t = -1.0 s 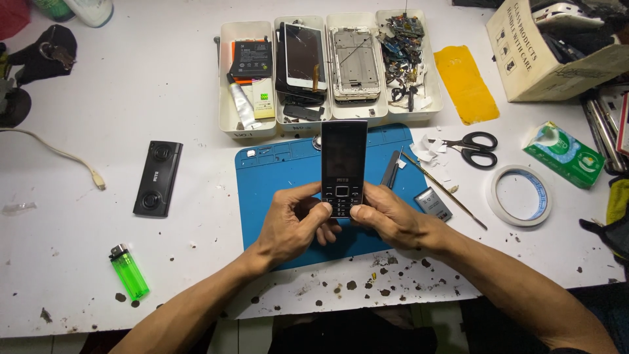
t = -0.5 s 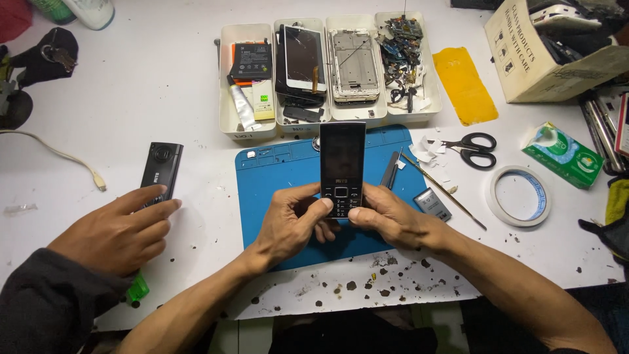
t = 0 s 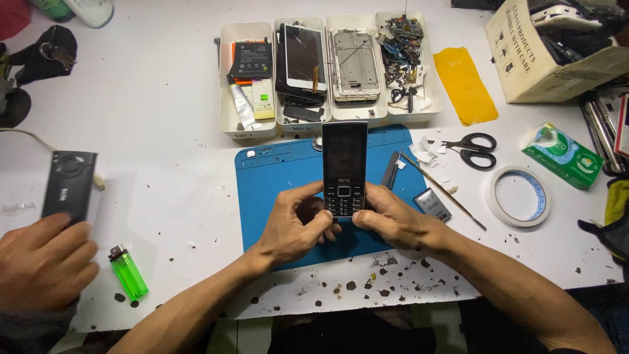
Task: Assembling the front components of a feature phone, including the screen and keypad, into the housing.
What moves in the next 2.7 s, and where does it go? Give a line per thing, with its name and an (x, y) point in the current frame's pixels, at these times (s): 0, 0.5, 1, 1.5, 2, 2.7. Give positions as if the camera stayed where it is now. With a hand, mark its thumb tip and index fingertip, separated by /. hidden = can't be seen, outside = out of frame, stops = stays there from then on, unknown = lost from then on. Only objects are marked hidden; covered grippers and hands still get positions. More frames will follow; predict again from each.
black feature phone: (344, 169) (345, 170) (352, 158) (346, 157) (342, 162) (338, 164)
left hand: (330, 215)/(346, 179) (329, 215)/(348, 178) (326, 201)/(340, 171) (327, 192)/(337, 182) (331, 197)/(335, 175) (331, 200)/(318, 147)
right hand: (352, 214)/(336, 209) (343, 212)/(336, 211) (347, 196)/(340, 195) (349, 191)/(339, 188) (347, 194)/(337, 184) (346, 200)/(349, 202)

